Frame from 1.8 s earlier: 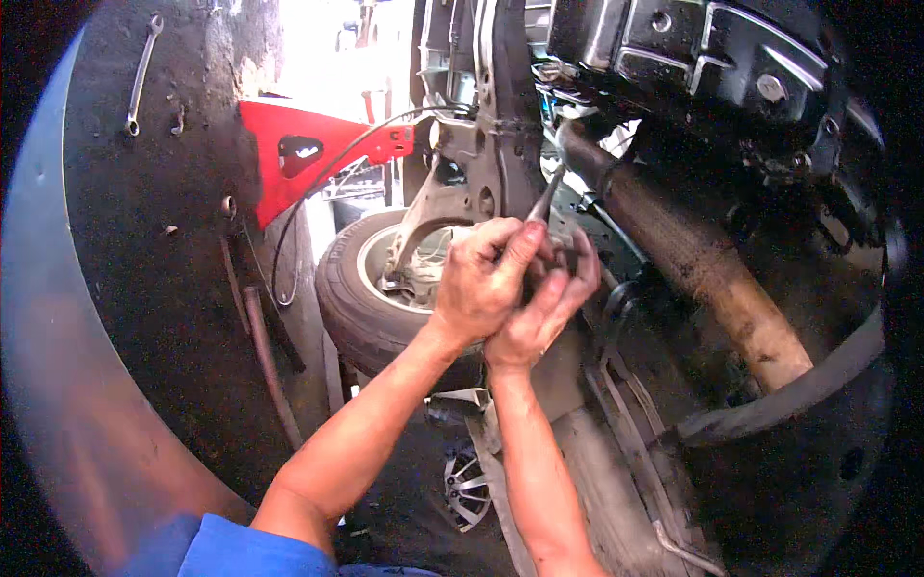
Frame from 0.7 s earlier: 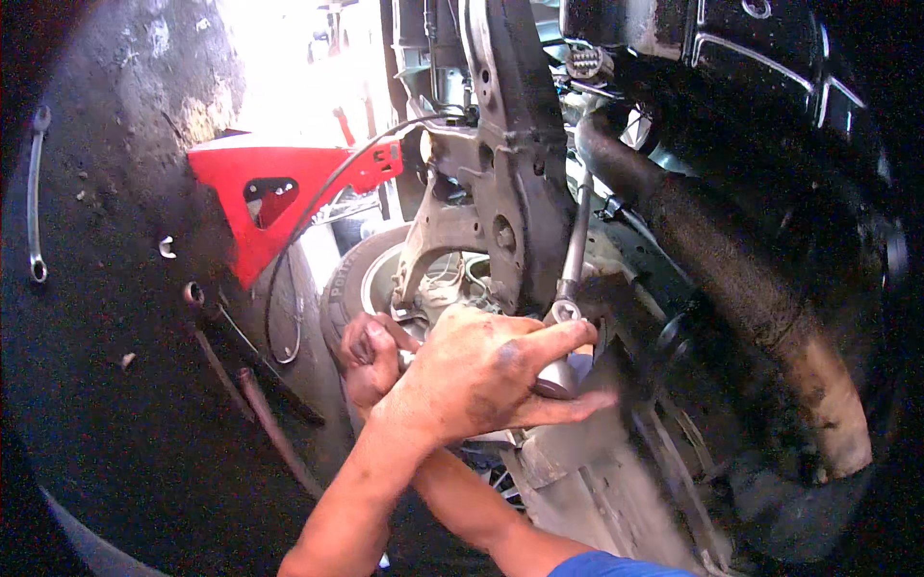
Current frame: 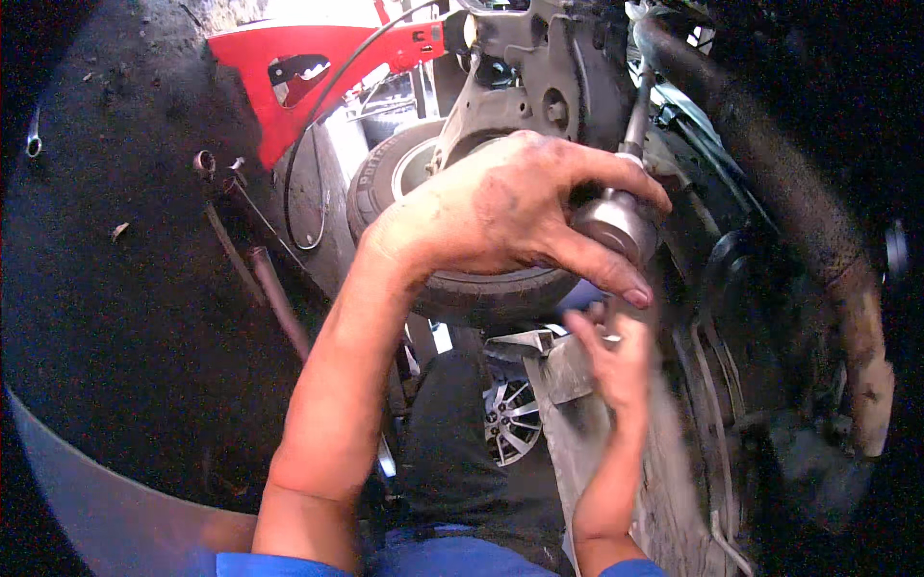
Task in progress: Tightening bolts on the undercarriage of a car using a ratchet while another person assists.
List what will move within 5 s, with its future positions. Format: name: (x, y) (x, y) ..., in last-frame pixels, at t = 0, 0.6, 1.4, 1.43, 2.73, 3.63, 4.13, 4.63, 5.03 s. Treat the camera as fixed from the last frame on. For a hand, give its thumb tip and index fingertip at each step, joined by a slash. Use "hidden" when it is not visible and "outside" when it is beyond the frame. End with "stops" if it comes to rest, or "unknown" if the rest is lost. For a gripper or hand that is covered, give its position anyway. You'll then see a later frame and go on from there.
ratchet with long socket extension: (622, 195) (630, 198) (605, 213) (605, 208) (609, 210) (635, 199) (629, 216) (626, 210) (624, 209)
metal pipe: (284, 314) (284, 314) (284, 314) (284, 314) (284, 314) (284, 314) (279, 325) (398, 331) (502, 374)
left hand: (624, 298)/(645, 209) (652, 309)/(639, 238) (618, 288)/(654, 212) (619, 284)/(653, 210) (654, 267)/(661, 195) (695, 229)/(657, 222) (698, 250)/(654, 241) (695, 252)/(645, 240) (696, 247)/(653, 232)
right hand: (570, 316)/(584, 331) (445, 257)/(459, 234) (551, 317)/(567, 343) (543, 315)/(557, 341) (537, 312)/(542, 331) (455, 355)/(450, 339) (327, 393)/(334, 369) (424, 397)/(430, 379) (486, 420)/(491, 410)

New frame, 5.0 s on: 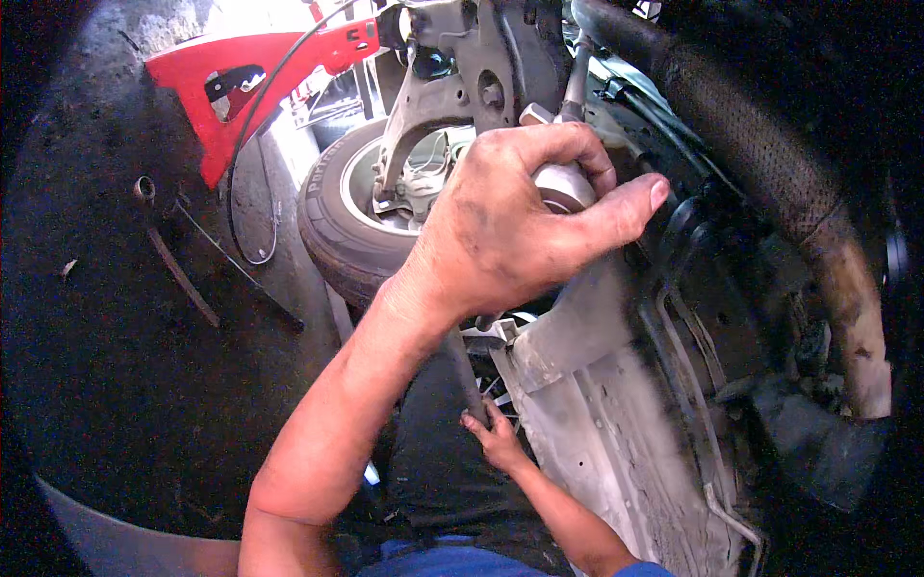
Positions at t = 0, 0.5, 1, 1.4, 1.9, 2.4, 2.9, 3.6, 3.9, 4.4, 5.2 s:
ratchet with long socket extension: (564, 173) (570, 170) (580, 170) (569, 173) (546, 192) (561, 230) (592, 219) (556, 203) (541, 182) (535, 176) (575, 219)
metal pipe: (465, 368) (492, 376) (492, 344) (499, 326) (502, 310) (461, 289) (422, 270) (496, 298) (520, 307) (560, 323) hidden
left hand: (650, 204)/(601, 195) (654, 201)/(602, 198) (657, 205)/(605, 197) (644, 201)/(592, 195) (643, 205)/(587, 196) (631, 219)/(598, 210) (626, 221)/(598, 211) (612, 210)/(574, 209) (642, 206)/(575, 196) (650, 188)/(591, 194) (638, 198)/(600, 218)
right hand: (464, 417)/(468, 406) (480, 433)/(487, 415) (464, 394)/(471, 383) (459, 361)/(468, 349) (446, 337)/(453, 329) (450, 321)/(456, 309) (409, 305)/(416, 326) (399, 307)/(400, 304) (413, 320)/(422, 322) (511, 375)/(534, 381) (422, 321)/(431, 302)

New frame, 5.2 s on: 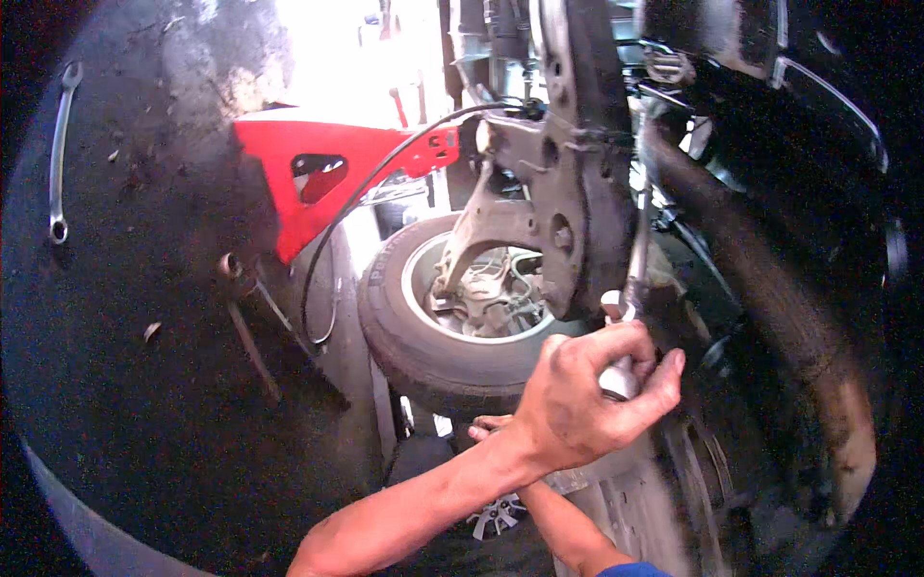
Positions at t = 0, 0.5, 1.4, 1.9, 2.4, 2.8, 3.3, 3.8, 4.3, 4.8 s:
ratchet with long socket extension: (622, 353) (635, 329) (589, 331) (598, 394) (542, 441) (652, 412) (691, 257) (721, 289) (798, 259) (793, 254)
metal pipe: hidden hidden (551, 444) (542, 500) (504, 530) (523, 518) (537, 399) (520, 414) (425, 324) (649, 412)
left hand: (675, 368)/(642, 381) (674, 350)/(642, 362) (653, 372)/(656, 327) (681, 481)/(693, 435) outside/(692, 552) (750, 541)/(776, 496) (814, 340)/(796, 302) (820, 351)/(807, 307) (838, 359)/(811, 268) (856, 328)/(864, 300)
right hand: (469, 420)/(479, 403) (469, 413)/(476, 418) (520, 464)/(527, 476) (508, 508)/(519, 512) (473, 534)/(485, 526) (486, 509)/(495, 507) (464, 435)/(475, 457) (457, 416)/(457, 422) (318, 355)/(335, 331) (559, 480)/(564, 484)

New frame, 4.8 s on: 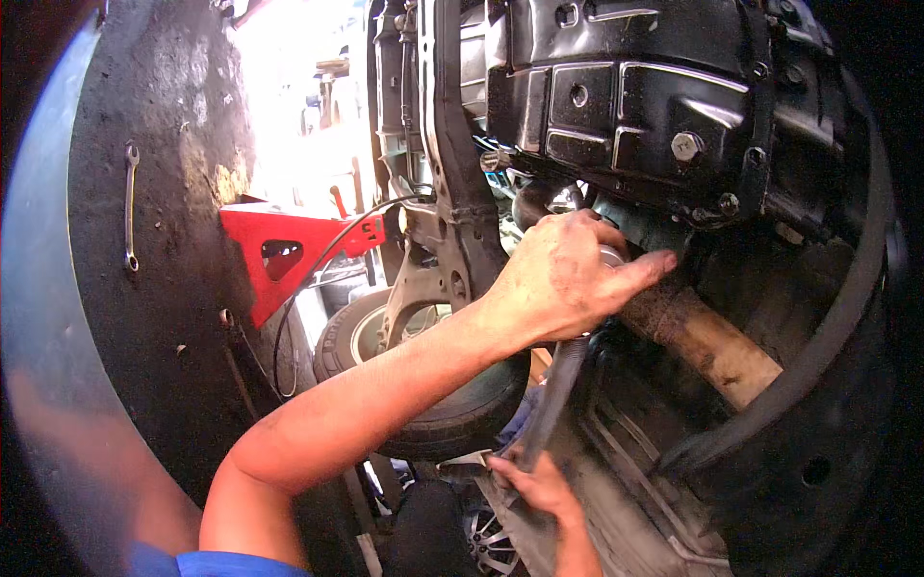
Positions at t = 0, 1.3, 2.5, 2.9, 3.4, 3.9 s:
ratchet with long socket extension: (608, 257) (579, 266) (590, 257) (606, 257) (586, 261) (587, 264)
metal pipe: (553, 400) (531, 391) (538, 396) (550, 403) (536, 405) (538, 410)
left hand: (640, 278)/(650, 261) (633, 284)/(607, 236) (657, 261)/(610, 240) (672, 267)/(609, 213) (646, 271)/(590, 206) (647, 275)/(620, 256)
right hand: (493, 460)/(503, 469) (474, 432)/(485, 448) (479, 445)/(490, 463) (483, 447)/(491, 464) (478, 441)/(488, 463) (474, 454)/(487, 468)

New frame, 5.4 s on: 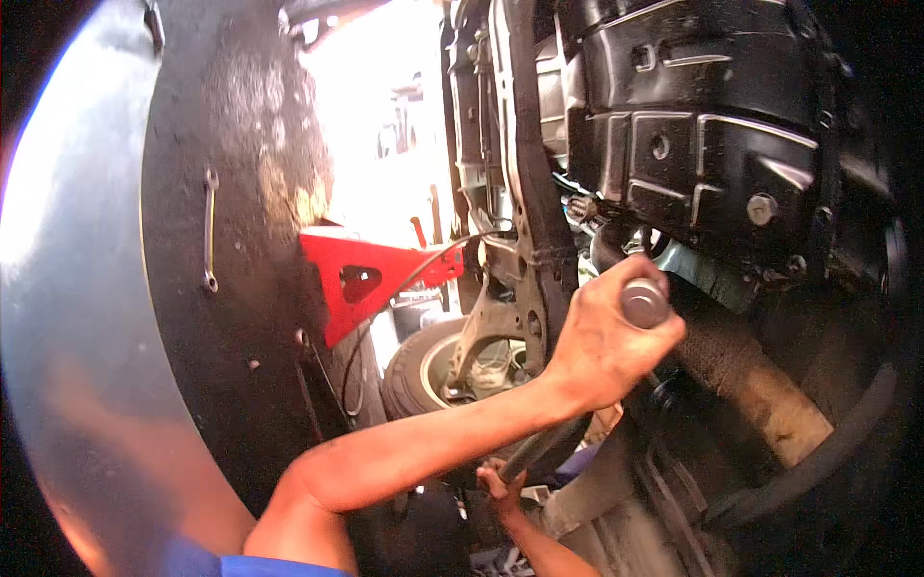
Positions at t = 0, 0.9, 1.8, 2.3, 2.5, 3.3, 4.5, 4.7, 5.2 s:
ratchet with long socket extension: (642, 299) (646, 278) (589, 292) (589, 305) (577, 303) (528, 374) (502, 465) (500, 476) (484, 470)
metal pipe: (537, 444) (427, 514) (351, 475) stops
left hand: (665, 315)/(647, 296) (676, 296)/(652, 286) (634, 303)/(595, 250) (636, 309)/(597, 257) (627, 308)/(595, 256) (580, 399)/(560, 329) (563, 367)/(539, 348) (553, 374)/(544, 383) (482, 386)/(494, 409)
right hand: (478, 472)/(487, 484) (420, 531)/(428, 539) (545, 400)/(530, 388) (608, 229)/(583, 226) (606, 224)/(593, 229) (592, 254)/(584, 266) (486, 477)/(473, 486) (476, 498)/(474, 486) (480, 491)/(481, 491)

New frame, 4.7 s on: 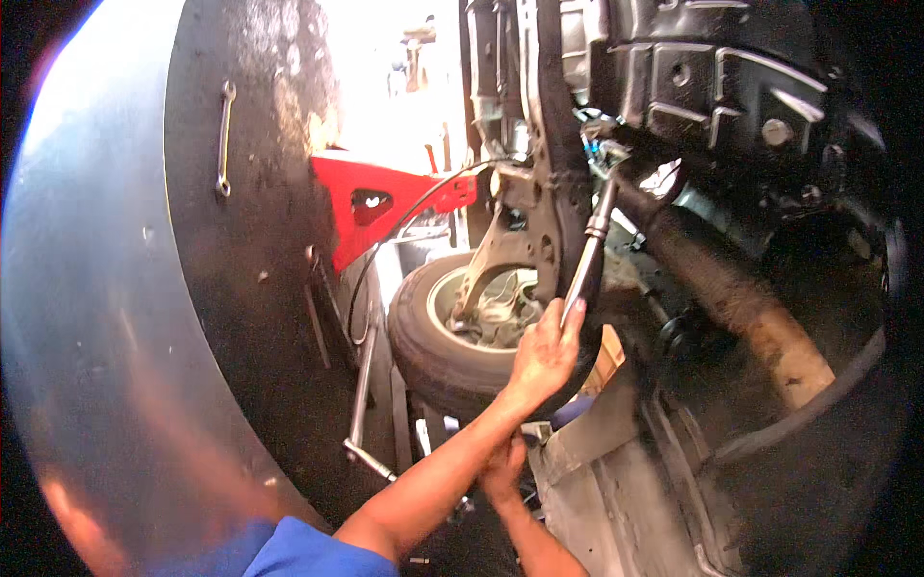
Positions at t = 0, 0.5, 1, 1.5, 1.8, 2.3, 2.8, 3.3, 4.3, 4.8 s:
ratchet with long socket extension: (520, 408) (503, 404) (448, 422) (438, 432) (438, 458) (440, 480) (448, 477) (443, 495) (378, 495) (394, 475)
metal pipe: (362, 389) (362, 389) (362, 389) (362, 389) (362, 389) (362, 389) (362, 389) (362, 389) (388, 349) (416, 431)
left hand: (584, 304)/(572, 315) (509, 312)/(519, 340) (428, 325)/(441, 343) (400, 312)/(404, 334) (411, 392)/(411, 405) (427, 471)/(421, 472) (448, 474)/(440, 488) (429, 411)/(425, 407) (385, 367)/(386, 358) (402, 412)/(394, 411)
right hand: (493, 432)/(492, 420) (496, 428)/(496, 428) (449, 462)/(445, 475) (448, 468)/(444, 487) (446, 464)/(447, 483) (444, 458)/(450, 472) (439, 455)/(440, 461) (441, 473)/(443, 470) (398, 510)/(403, 509) (392, 454)/(389, 458)

